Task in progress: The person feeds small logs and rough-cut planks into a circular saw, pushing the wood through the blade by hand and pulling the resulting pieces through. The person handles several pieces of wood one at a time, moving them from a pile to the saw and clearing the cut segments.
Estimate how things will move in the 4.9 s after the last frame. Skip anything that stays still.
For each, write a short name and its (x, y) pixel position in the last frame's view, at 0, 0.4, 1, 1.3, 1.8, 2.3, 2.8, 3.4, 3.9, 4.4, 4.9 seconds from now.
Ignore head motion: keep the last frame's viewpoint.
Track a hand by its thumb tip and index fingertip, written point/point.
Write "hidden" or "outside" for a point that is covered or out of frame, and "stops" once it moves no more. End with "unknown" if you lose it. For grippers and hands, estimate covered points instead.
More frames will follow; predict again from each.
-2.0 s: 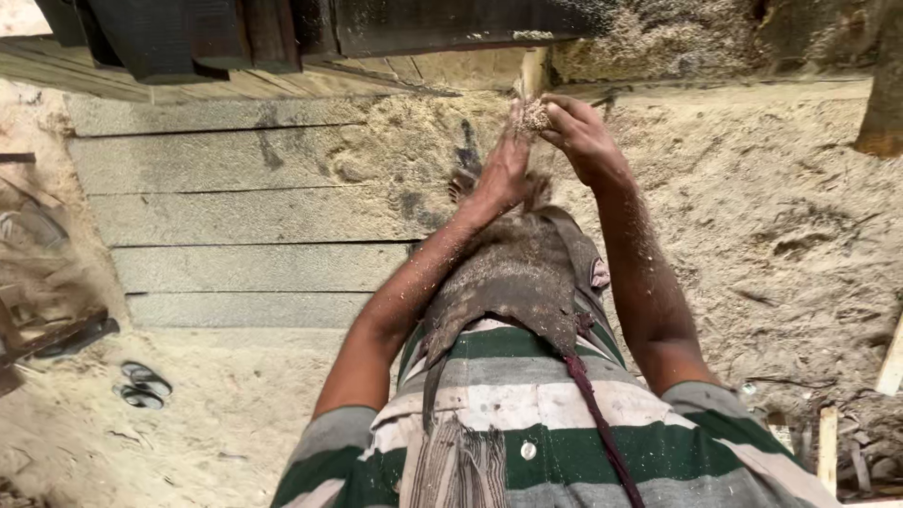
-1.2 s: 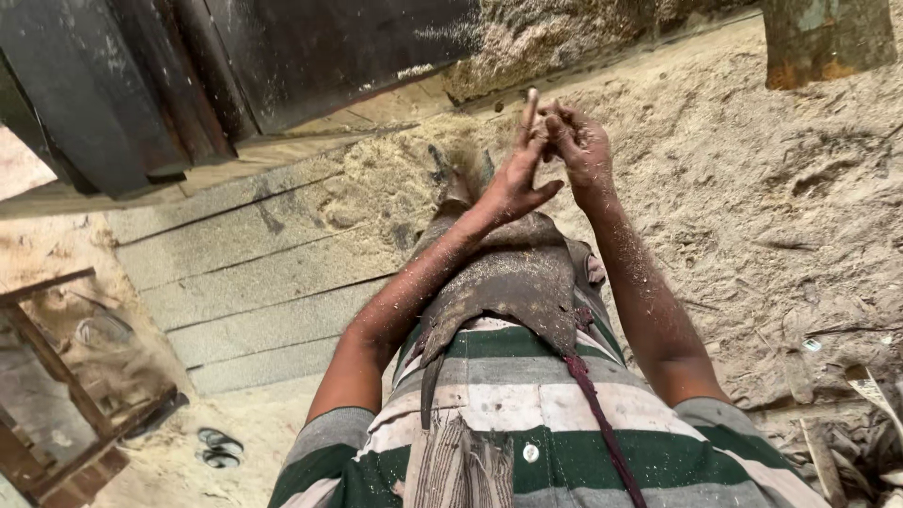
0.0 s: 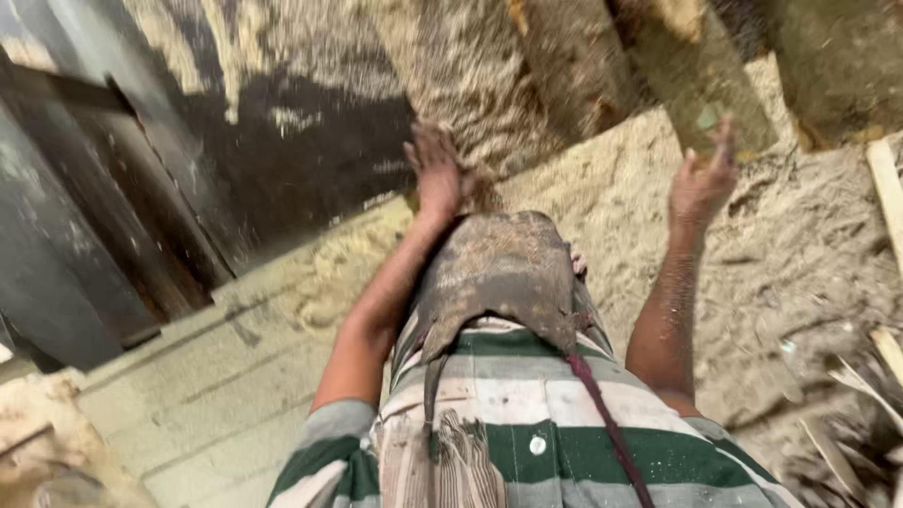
knotty bark-covered log: (571, 63) (574, 49) (555, 50) (450, 85) (370, 106) (364, 113) (424, 137) (428, 189) (425, 189) (384, 171) (382, 167)
left hand: (479, 167)/(437, 122) (517, 215)/(516, 204) (475, 210)/(473, 198) (475, 198)/(472, 207) (444, 213)/(458, 194) (457, 201)/(467, 201) (447, 282)/(440, 252) (498, 343)/(482, 319) (492, 329)/(486, 309) (472, 317)/(466, 291) (471, 304)/(459, 277)
right hand: (690, 154)/(710, 130) (603, 100)/(617, 102) (551, 143)/(626, 101) (504, 184)/(532, 130) (425, 193)/(453, 104) (437, 172)/(447, 152) (448, 241)/(473, 209) (492, 307)/(524, 256) (487, 292)/(518, 245) (465, 278)/(505, 221) (452, 272)/(481, 216)

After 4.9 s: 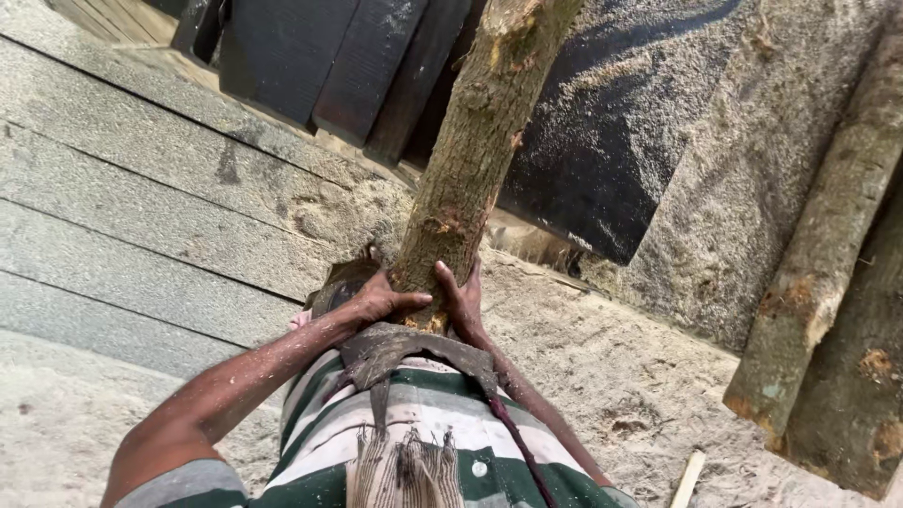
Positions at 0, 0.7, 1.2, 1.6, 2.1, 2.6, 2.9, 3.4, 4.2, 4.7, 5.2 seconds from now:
knotty bark-covered log: (477, 155) (481, 144) (478, 118) (459, 119) (455, 99) (450, 72) (458, 53) (562, 286) stops
narrow sawn slab with bark: hidden hidden hidden hidden hidden hidden hidden hidden hidden (545, 233) (427, 271)
left hand: (430, 303)/(415, 272) (437, 274)/(429, 259) (465, 228)/(403, 191) (482, 169)/(437, 151) (427, 116)/(402, 98) (351, 140)/(319, 105) (351, 133)/(319, 100) (340, 132)/(307, 100) (289, 268)/(262, 232) (270, 361)/(256, 338) (356, 346)/(353, 320)
right hand: (438, 269)/(474, 251) (447, 240)/(481, 217) (476, 189)/(520, 181) (504, 125)/(530, 112) (537, 65)/(549, 53) (559, 16)/(564, 4) outside (591, 30)/(603, 27) (487, 270)/(495, 260) (499, 261)/(549, 252) (391, 309)/(441, 294)

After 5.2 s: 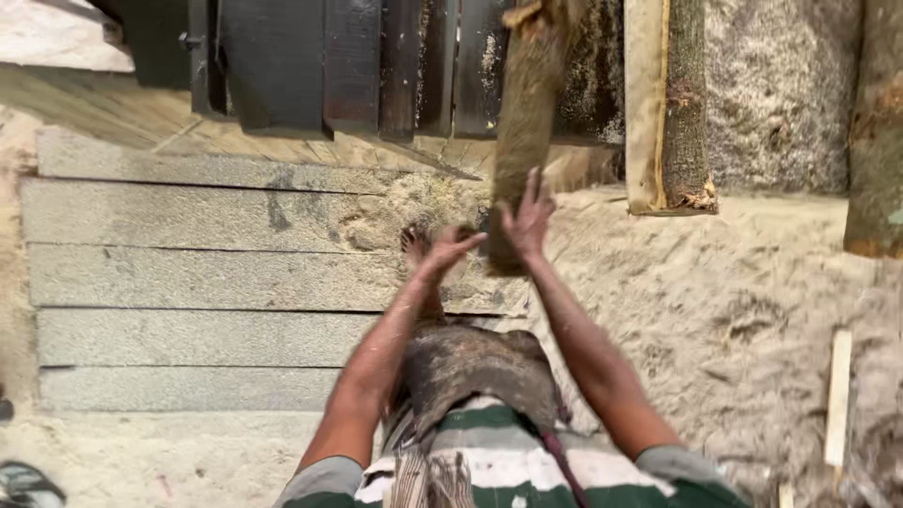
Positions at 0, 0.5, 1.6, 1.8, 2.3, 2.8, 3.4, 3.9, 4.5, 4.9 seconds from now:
narrow sawn slab with bark: (528, 130) (499, 144) (490, 57) (492, 37) (487, 64) (521, 38) (564, 5) (514, 67) (455, 84) (450, 77)
left hand: (482, 239)/(469, 224) (482, 308)/(477, 301) (471, 198)/(456, 135) (476, 148)/(464, 79) (452, 176)/(437, 150) (380, 281)/(370, 283) (402, 269)/(386, 265) (441, 201)/(430, 205) (416, 220)/(422, 233) (413, 166)/(399, 187)
right hand: (500, 199)/(541, 168) (489, 264)/(508, 227) (478, 150)/(498, 113) (485, 98)/(505, 61) (503, 18)/outside (467, 105)/(463, 68) (507, 114)/(495, 110) (470, 115)/(520, 87) (432, 142)/(463, 114) (433, 81)/(468, 56)

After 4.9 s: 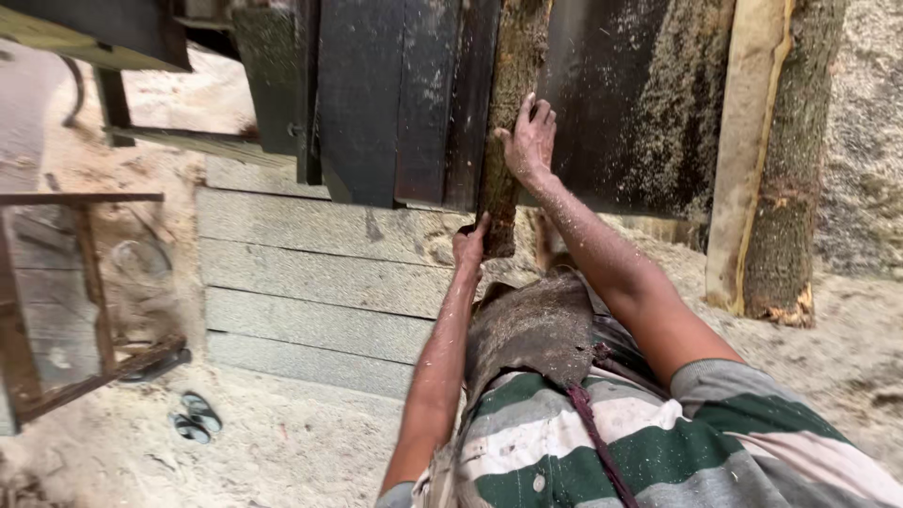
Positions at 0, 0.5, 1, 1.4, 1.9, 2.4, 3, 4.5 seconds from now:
knotty bark-covered log: (776, 158) (776, 158) (728, 167) (659, 146) (611, 84) (578, 160) (557, 168) (540, 153)
narrow sawn slab with bark: (514, 124) (461, 134) hidden hidden hidden hidden hidden hidden
left hand: (487, 216)/(477, 235) (443, 240)/(456, 239) (468, 225)/(482, 230) (601, 252)/(592, 253) (593, 159)/(586, 160) (570, 299)/(534, 262) (564, 324)/(524, 273) (550, 274)/(499, 224)
right hand: (497, 130)/(533, 96) (611, 193)/(616, 167) (806, 211)/(839, 212) (699, 212)/(693, 255) (622, 137)/(612, 140) (599, 217)/(627, 201) (569, 232)/(611, 203) (557, 190)/(589, 163)

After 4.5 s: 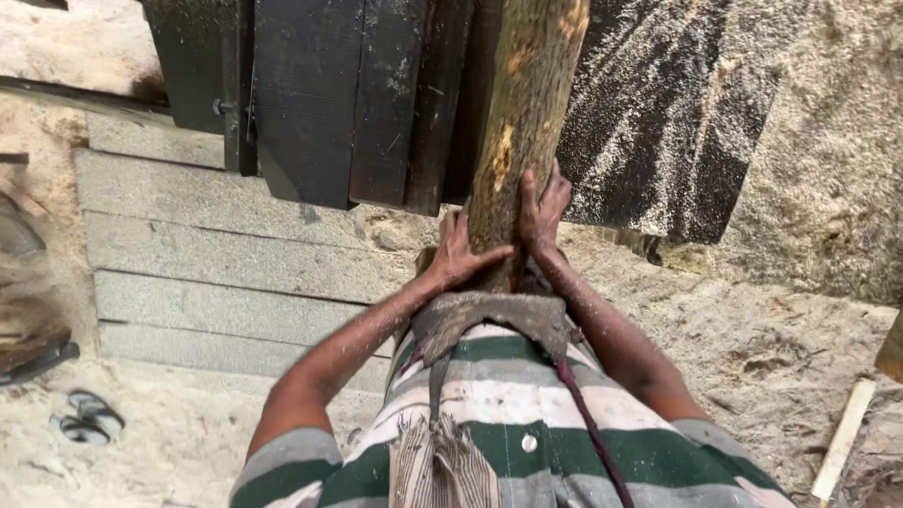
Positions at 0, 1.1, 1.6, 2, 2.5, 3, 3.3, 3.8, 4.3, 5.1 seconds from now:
knotty bark-covered log: (525, 134) (544, 50) hidden hidden hidden (641, 57) (606, 79) (571, 145) (542, 110) outside
long dark spacer strip: (437, 110) (437, 110) (488, 79) (507, 98) (497, 60) outside stops
left hand: (506, 256)/(465, 200) (492, 129)/(478, 118) (460, 176)/(468, 188) (473, 232)/(436, 235) (485, 163)/(423, 172) (469, 234)/(454, 237) (511, 179)/(512, 193) (494, 246)/(521, 259) (480, 225)/(501, 252) (486, 142)/(458, 95)
right hand: (529, 176)/(559, 159) (570, 48)/(597, 39) unknown

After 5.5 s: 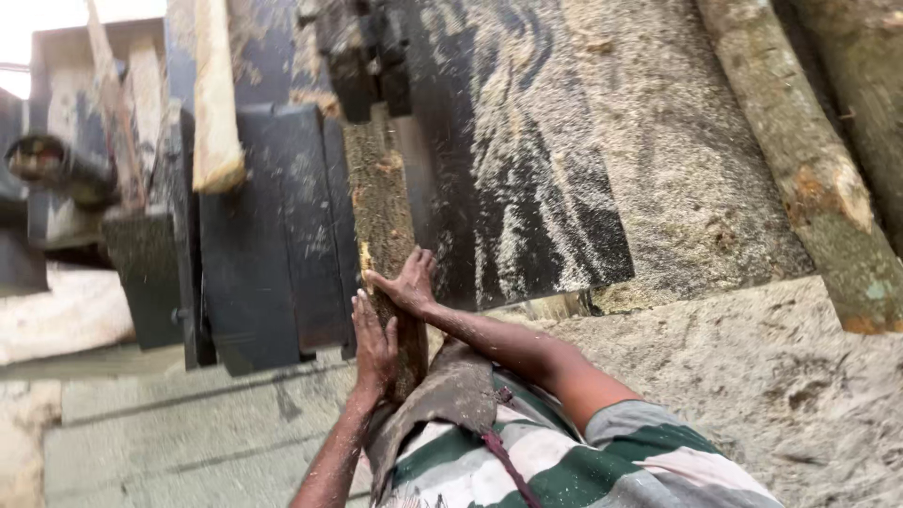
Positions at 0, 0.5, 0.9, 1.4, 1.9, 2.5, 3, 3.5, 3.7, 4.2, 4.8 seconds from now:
knotty bark-covered log: (384, 233) (387, 146) (378, 194) (360, 182) (337, 136) hidden hidden hidden hidden hidden hidden
slender log with pale scar and green mark: (800, 162) (800, 162) (800, 162) (800, 162) (800, 162) (800, 162) (800, 162) (800, 162) (596, 237) (583, 187) (518, 154)
left hand: (390, 319)/(360, 292) (380, 266)/(357, 245) (364, 263)/(354, 247) (337, 215)/(329, 204) (264, 149)/(275, 162) (371, 438)/(377, 455) (376, 395)/(377, 407) (324, 436)/(324, 457) (328, 427)/(328, 443) (449, 320)/(442, 318) (517, 271)/(466, 279)
right hand: (368, 277)/(415, 249) (373, 251)/(416, 230) (386, 282)/(410, 253) (375, 242)/(402, 218) (414, 304)/(412, 273) (526, 216)/(566, 187) (587, 342)/(621, 359) (730, 342)/(676, 330) (693, 327)/(654, 315) (594, 353)/(596, 324) (528, 262)/(498, 277)

